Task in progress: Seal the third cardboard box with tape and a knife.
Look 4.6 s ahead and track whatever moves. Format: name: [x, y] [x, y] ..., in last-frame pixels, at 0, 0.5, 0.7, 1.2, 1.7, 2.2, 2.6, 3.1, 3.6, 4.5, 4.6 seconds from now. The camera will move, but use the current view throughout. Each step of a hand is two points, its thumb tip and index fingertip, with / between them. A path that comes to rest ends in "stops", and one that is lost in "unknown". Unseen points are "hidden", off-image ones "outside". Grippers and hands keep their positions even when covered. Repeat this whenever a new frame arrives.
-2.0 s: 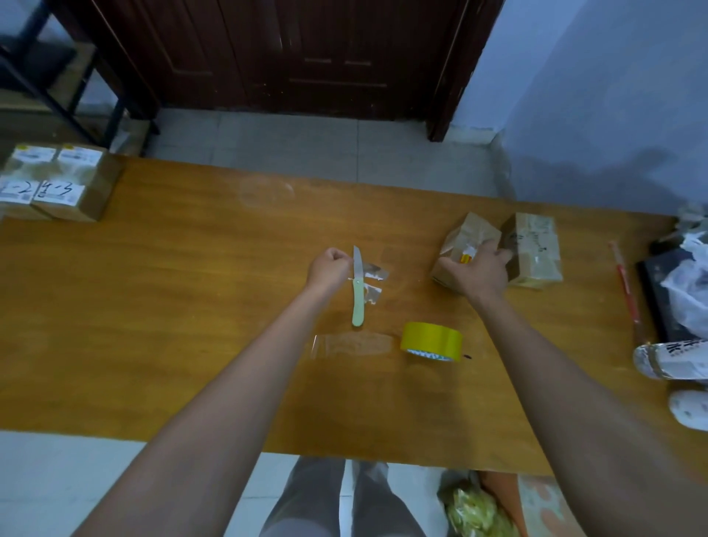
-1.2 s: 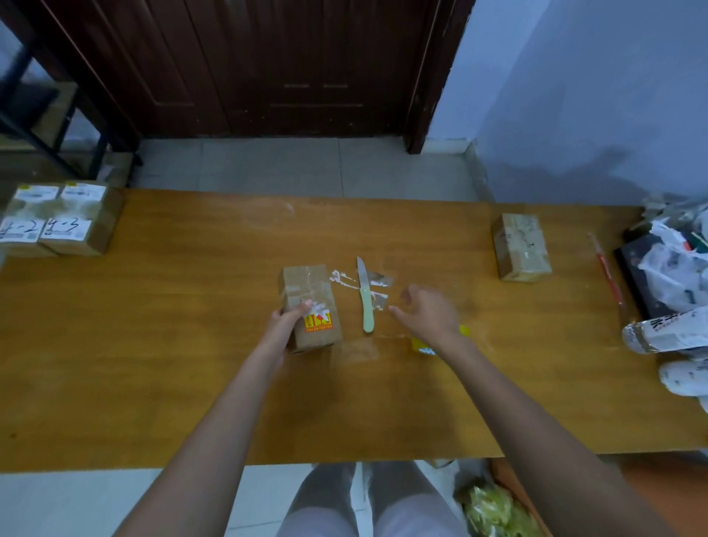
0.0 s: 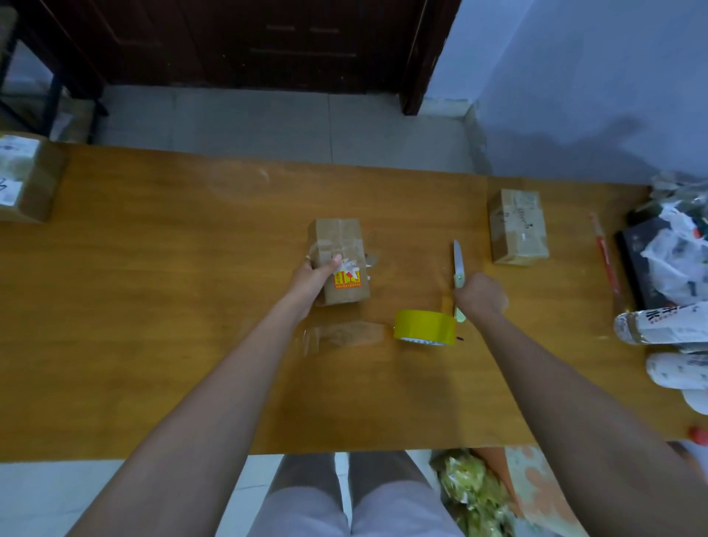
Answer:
yellow roll of packing tape: [425, 328] [425, 328] [421, 326] [420, 327] [416, 338] [416, 347] [448, 313] [464, 267] [460, 267] [443, 272] [446, 271]
left hand: [341, 258]/[335, 259] [322, 269]/[313, 279] [295, 331]/[292, 325] [299, 332]/[297, 336] [300, 339]/[307, 345] [304, 341]/[312, 348] [277, 306]/[277, 298] [310, 257]/[309, 259] [314, 254]/[314, 257] [374, 279]/[330, 250] [375, 284]/[328, 249]
right hand: [462, 292]/[469, 291] [404, 295]/[421, 304] [398, 304]/[417, 307] [393, 310]/[412, 318] [393, 341]/[422, 341] [395, 356]/[427, 351] [434, 313]/[470, 317] [448, 261]/[476, 268] [444, 259]/[470, 269] [425, 263]/[452, 275] [427, 263]/[457, 275]

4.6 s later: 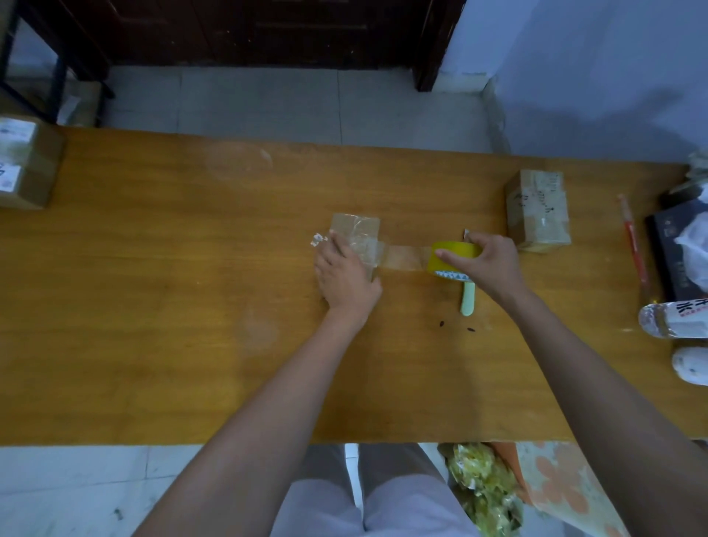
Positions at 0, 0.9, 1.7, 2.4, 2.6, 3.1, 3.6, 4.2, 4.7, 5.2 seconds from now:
small cardboard box with red and yellow stickers: [354, 256] [304, 277] [299, 282] [289, 285] stops
knife with pale green handle: [468, 285] [468, 285] [468, 285] [468, 285] [468, 285] [507, 279] [517, 287] [347, 289] [321, 299] [319, 305]
yellow roll of packing tape: [457, 260] [414, 274] [444, 275] [470, 279] [430, 275] stops
left hand: [382, 273]/[333, 235] [330, 272]/[260, 249] [299, 234]/[289, 245] [288, 238]/[278, 249] [290, 238]/[279, 249] [290, 237]/[279, 248] [290, 235]/[280, 242] [281, 240]/[270, 248] stops
right hand: [437, 251]/[469, 264] [403, 266]/[424, 273] [473, 280]/[446, 248] [470, 284]/[460, 256] [492, 268]/[513, 252] [521, 285]/[528, 278] [510, 293]/[523, 303] [352, 294]/[359, 292] [322, 308]/[330, 311] [318, 316]/[327, 315]

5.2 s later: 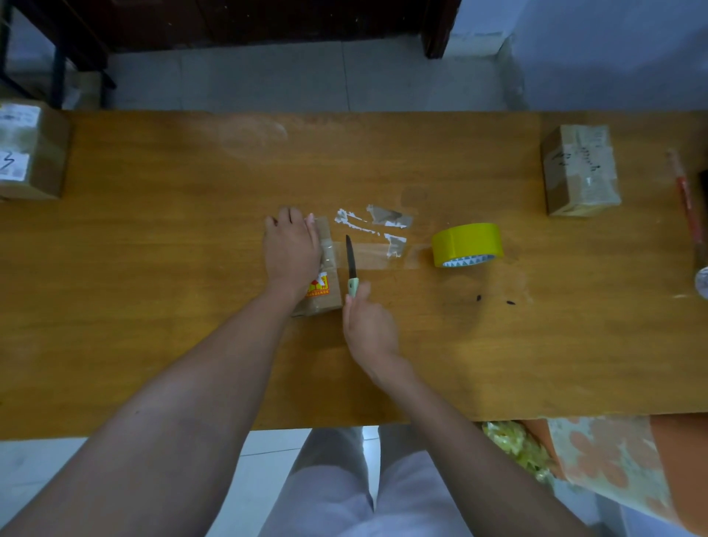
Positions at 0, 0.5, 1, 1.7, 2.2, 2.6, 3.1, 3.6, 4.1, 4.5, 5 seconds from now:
small cardboard box with red and yellow stickers: [315, 266] [316, 267] [309, 266] [311, 267] [307, 266] [305, 265] [300, 266] [301, 265] [318, 279] [362, 260] [390, 275]
knife with pale green handle: [353, 282] [357, 285] [377, 266] [389, 205] [393, 201] stops
left hand: [307, 215]/[296, 228] [309, 215]/[298, 226] [293, 215]/[291, 230] [291, 215]/[292, 232] [287, 215]/[289, 231] [287, 216]/[289, 232] [279, 215]/[286, 232] [277, 214]/[285, 232] [282, 229]/[293, 246] [356, 238]/[349, 244] [352, 248]/[377, 260]
right hand: [349, 295]/[357, 295] [351, 296]/[359, 295] [372, 275]/[381, 275] [382, 211]/[400, 208] [329, 248]/[329, 257] [327, 249]/[327, 258] [323, 243]/[322, 261] [321, 243]/[315, 261] [334, 247]/[332, 273] [376, 246]/[374, 252] [433, 233]/[403, 253]

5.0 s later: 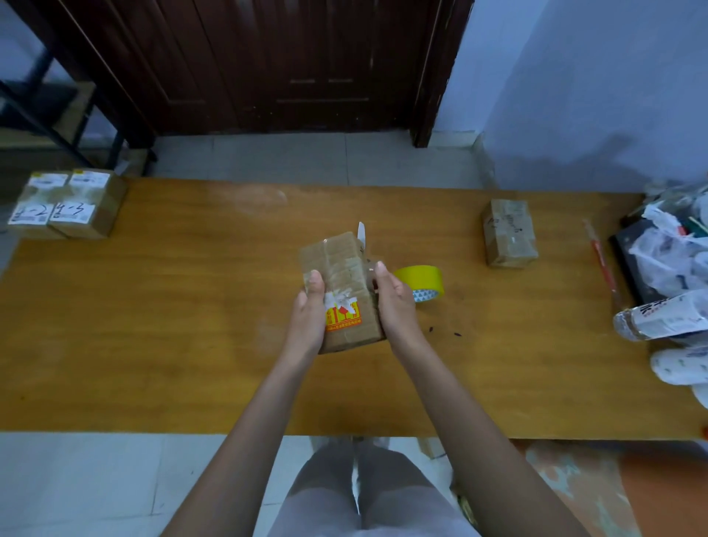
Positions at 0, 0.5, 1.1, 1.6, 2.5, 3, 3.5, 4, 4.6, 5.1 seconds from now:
small cardboard box with red and yellow stickers: [342, 292] [351, 298] [334, 280] [314, 272] [313, 271] [319, 293] [297, 323] stops
left hand: [313, 269]/[336, 283] [329, 272]/[333, 290] [294, 254]/[333, 262] [277, 249]/[309, 259] [299, 249]/[302, 259] [306, 271]/[314, 284] [294, 304]/[271, 310] [293, 307]/[274, 319] stops
right hand: [371, 263]/[353, 277] [355, 272]/[359, 290] [361, 257]/[332, 263] [337, 248]/[316, 256] [308, 251]/[317, 254] [339, 270]/[334, 284] [395, 262]/[411, 265] [379, 265]/[398, 257] [372, 252]/[374, 239] [382, 277]/[407, 287]

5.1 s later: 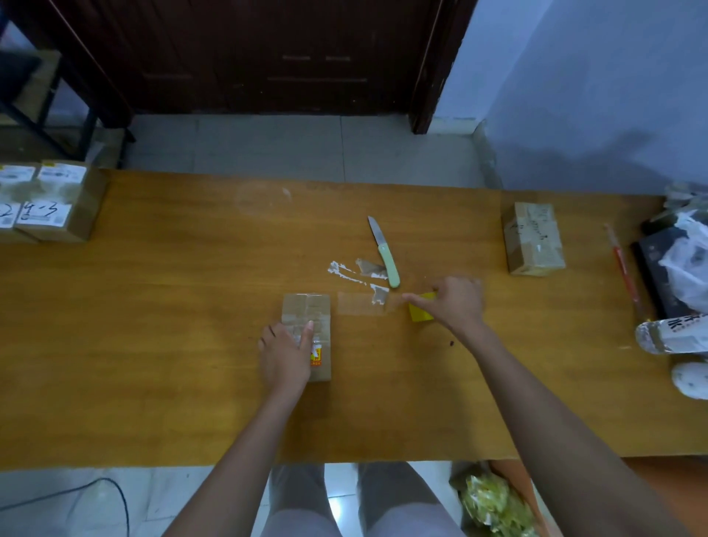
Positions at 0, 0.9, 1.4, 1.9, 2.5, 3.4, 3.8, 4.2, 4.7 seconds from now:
small cardboard box with red and yellow stickers: [305, 337] [304, 336] [336, 328] stops
yellow roll of packing tape: [435, 306] [436, 304] [450, 312] [459, 310] [437, 326] [446, 339] [429, 345] [416, 320] [397, 323]
left hand: [306, 324]/[282, 333] [304, 323]/[281, 330] [334, 309]/[317, 298] [351, 332]/[346, 325] [310, 319]/[299, 311] [313, 349]/[303, 343] [303, 333]/[292, 328] [299, 315]/[288, 310] [304, 319]/[295, 314]
right hand: [405, 290]/[431, 302] [440, 278]/[446, 306] [457, 280]/[476, 312] [463, 277]/[479, 315] [435, 300]/[470, 328] [442, 315]/[473, 345] [428, 319]/[456, 346] [412, 298]/[435, 322] [393, 301]/[413, 326]

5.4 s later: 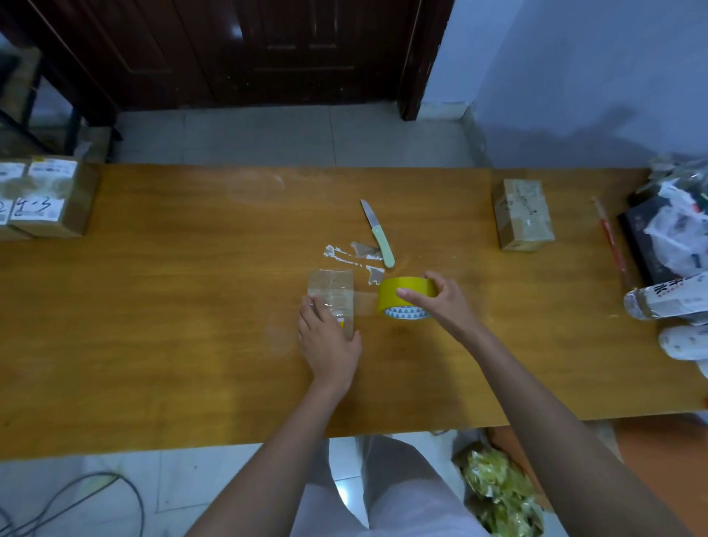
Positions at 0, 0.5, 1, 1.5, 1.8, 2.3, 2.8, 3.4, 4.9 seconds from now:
small cardboard box with red and yellow stickers: [330, 308] [302, 295] [297, 277] [274, 258] [266, 259] [264, 258] [282, 271] [279, 265] [277, 155]
yellow roll of packing tape: [407, 298] [427, 289] [405, 262] [373, 243] [379, 252] [350, 264] [352, 271] [347, 240] hidden
left hand: [358, 330]/[313, 298] [318, 307]/[264, 289] [291, 291]/[304, 275] [249, 272]/[278, 250] [239, 275]/[274, 254] [225, 272]/[274, 245] [236, 276]/[248, 270] [307, 283]/[264, 259] [235, 169]/[297, 160]
right hand: [396, 296]/[419, 278] [450, 297]/[447, 279] [425, 268]/[427, 251] [403, 245]/[388, 224] [408, 248]/[380, 212] [382, 260]/[353, 233] [377, 267]/[356, 248] [371, 254]/[369, 228] [391, 178]/[361, 166]

